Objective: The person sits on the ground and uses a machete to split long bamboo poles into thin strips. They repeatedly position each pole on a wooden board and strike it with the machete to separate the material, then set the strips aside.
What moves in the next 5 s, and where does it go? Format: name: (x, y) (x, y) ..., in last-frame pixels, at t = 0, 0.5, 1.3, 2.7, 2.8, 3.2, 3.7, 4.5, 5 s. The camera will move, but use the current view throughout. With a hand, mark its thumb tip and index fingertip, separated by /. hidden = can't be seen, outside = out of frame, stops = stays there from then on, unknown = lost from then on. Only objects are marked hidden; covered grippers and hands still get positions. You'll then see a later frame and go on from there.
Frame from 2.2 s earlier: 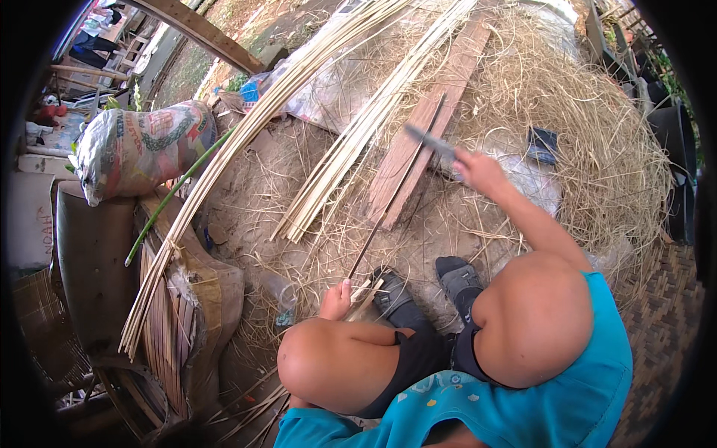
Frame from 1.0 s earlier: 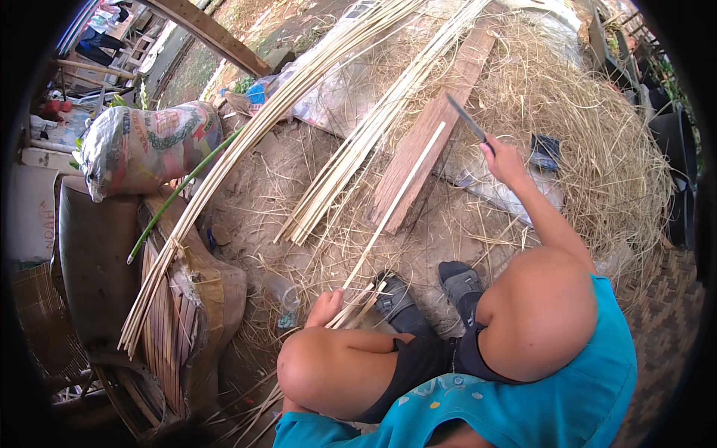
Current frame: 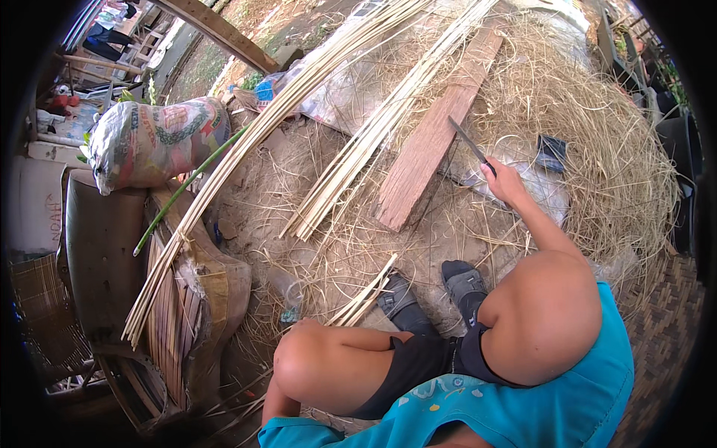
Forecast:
machete with black handle: (473, 147) (441, 186) (411, 247) (369, 291) (382, 245) (372, 264) (454, 152) (432, 175) (398, 234)
thin bamboo strip: hidden hidden (406, 97) (443, 125) (453, 124) (452, 126) (457, 118) (457, 127) (444, 122)
left hand: (327, 308)/(326, 313) (349, 173)/(347, 174) (396, 105)/(395, 117) (451, 117)/(450, 126) (457, 118)/(455, 128) (455, 119)/(451, 129) (371, 232)/(367, 248) (373, 243)/(368, 251) (370, 249)/(367, 262)
right hand: (482, 167)/(486, 160) (455, 211)/(457, 199) (435, 260)/(431, 242) (421, 277)/(412, 269) (429, 259)/(420, 248) (423, 276)/(414, 265) (470, 185)/(474, 166) (460, 193)/(463, 182) (443, 217)/(443, 203)

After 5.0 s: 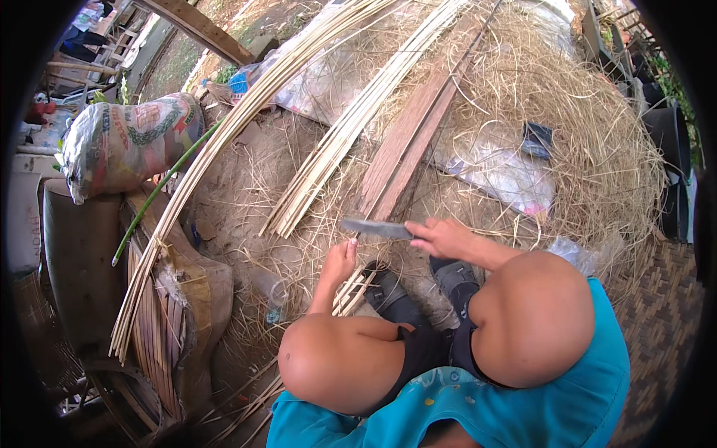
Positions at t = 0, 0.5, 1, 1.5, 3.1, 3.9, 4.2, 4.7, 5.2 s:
machete with black handle: (383, 230) (413, 170) (431, 146) (412, 161) (407, 181) (412, 186) (502, 109) (427, 154) (382, 233)
thin bamboo strip: (428, 112) (423, 138) (409, 153) (427, 129) (435, 160) (419, 154) (423, 157) (416, 152) (420, 135)
left hand: (355, 246)/(352, 260) (344, 270)/(334, 279) (304, 303)/(306, 305) (332, 271)/(330, 282) (350, 265)/(344, 271) (348, 248)/(339, 256) (329, 280)/(324, 289) (324, 288)/(325, 308) (343, 256)/(346, 272)
right hand: (431, 210)/(430, 195) (454, 177)/(454, 163) (445, 175)/(444, 162) (448, 167)/(448, 159) (430, 210)/(430, 195) (442, 205)/(438, 187) (499, 134)/(505, 135) (437, 180)/(438, 166) (429, 196)/(429, 181)

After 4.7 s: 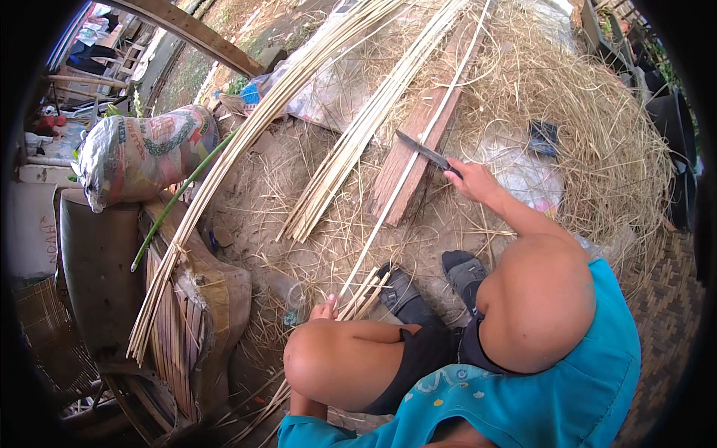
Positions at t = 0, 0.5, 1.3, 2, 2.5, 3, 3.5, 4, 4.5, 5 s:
machete with black handle: (427, 153) (389, 234) (377, 241) (475, 105) (399, 192) (447, 117) (460, 108) (406, 175) (422, 151) (453, 105)
thin bamboo strip: (417, 152) (420, 135) (399, 155) (410, 165) (402, 150) (401, 166) (407, 161) (404, 162) (398, 176) (389, 192)
left hand: (335, 290)/(338, 311) (352, 259)/(356, 274) (345, 281)/(342, 288) (351, 273)/(346, 278) (360, 255)/(359, 269) (349, 289)/(346, 293) (348, 280)/(347, 290) (354, 253)/(357, 266) (346, 276)/(347, 290) (332, 300)/(331, 313)
right hand: (439, 178)/(439, 164) (432, 194)/(431, 180) (428, 204)/(427, 189) (481, 129)/(486, 125) (425, 210)/(423, 194) (463, 139)/(465, 134) (467, 137)/(470, 131) (432, 187)/(433, 174) (446, 169)/(445, 156) (466, 131)/(470, 124)

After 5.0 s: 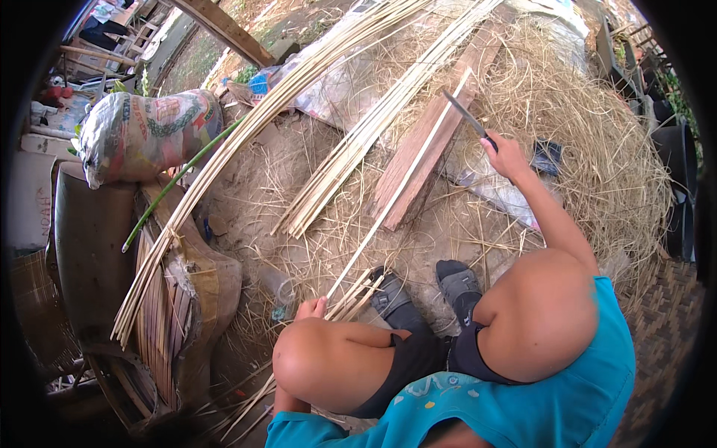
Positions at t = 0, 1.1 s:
machete with black handle: (469, 119) (426, 174)
left hand: (326, 296)/(324, 308) (356, 263)/(352, 274)
right hand: (479, 145)/(483, 138) (441, 214)/(441, 197)

